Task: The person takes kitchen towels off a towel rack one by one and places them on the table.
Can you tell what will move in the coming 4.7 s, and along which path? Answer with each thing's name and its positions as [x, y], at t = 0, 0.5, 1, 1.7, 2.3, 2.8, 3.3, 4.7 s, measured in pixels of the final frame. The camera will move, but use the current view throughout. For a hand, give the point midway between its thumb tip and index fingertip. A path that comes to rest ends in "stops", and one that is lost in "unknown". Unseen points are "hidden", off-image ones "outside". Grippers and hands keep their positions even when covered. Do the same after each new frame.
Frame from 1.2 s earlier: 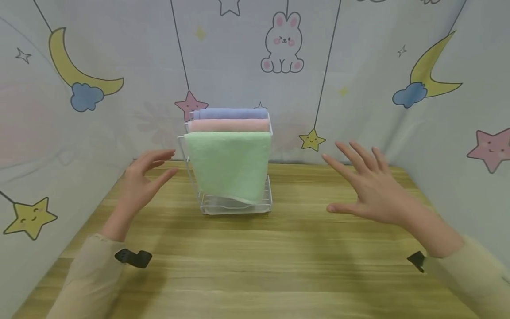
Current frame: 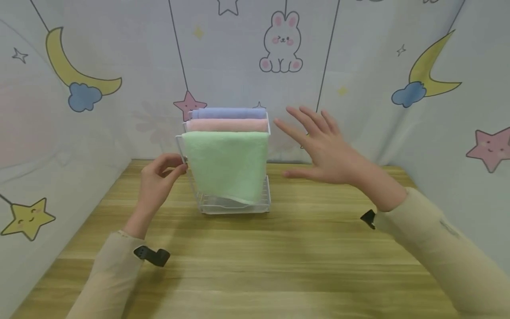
right hand: [275, 149] [252, 138] [237, 140] [234, 139] [232, 138] [233, 137] stops

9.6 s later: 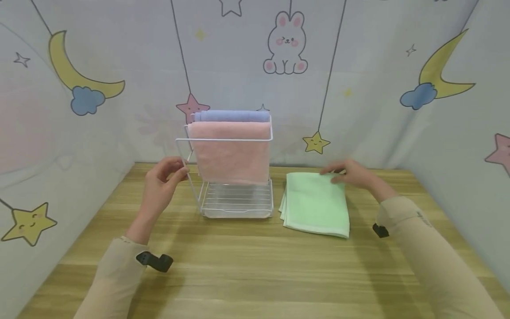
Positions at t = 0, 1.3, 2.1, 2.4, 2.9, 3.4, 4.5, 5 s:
right hand: [319, 176] [317, 175] [318, 163] [314, 148] [298, 123] [270, 107] [237, 129] [238, 128]

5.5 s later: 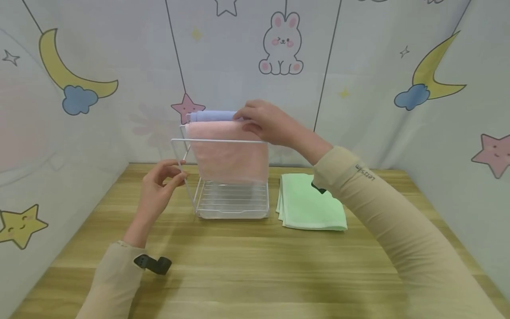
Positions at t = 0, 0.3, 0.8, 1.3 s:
pink kitchen towel: [229, 152] [231, 151] [231, 149] [232, 135]
right hand: [235, 125] [235, 125] [236, 124] [239, 101]

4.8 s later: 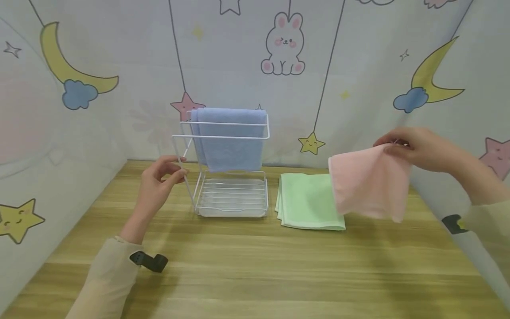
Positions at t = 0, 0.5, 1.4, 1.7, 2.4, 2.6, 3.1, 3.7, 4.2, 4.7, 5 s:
pink kitchen towel: [371, 183] [382, 203] [376, 200] [376, 201] [376, 201] [376, 202] [374, 207] stops
right hand: [373, 149] [383, 165] [370, 166] [370, 166] [370, 169] [370, 169] [368, 163] [362, 145] [346, 115] [311, 99] [288, 96]

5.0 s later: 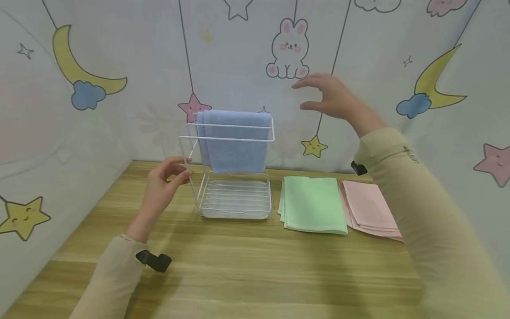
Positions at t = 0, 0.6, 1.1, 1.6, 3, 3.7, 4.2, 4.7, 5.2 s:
blue kitchen towel: [234, 142] [234, 142] [234, 142] [234, 142] [236, 142] [236, 142] [237, 141] [243, 131] [249, 92]
right hand: [293, 99] [254, 107] [245, 115] [246, 119] [249, 116] [249, 116] [250, 115] [251, 97] [270, 49]

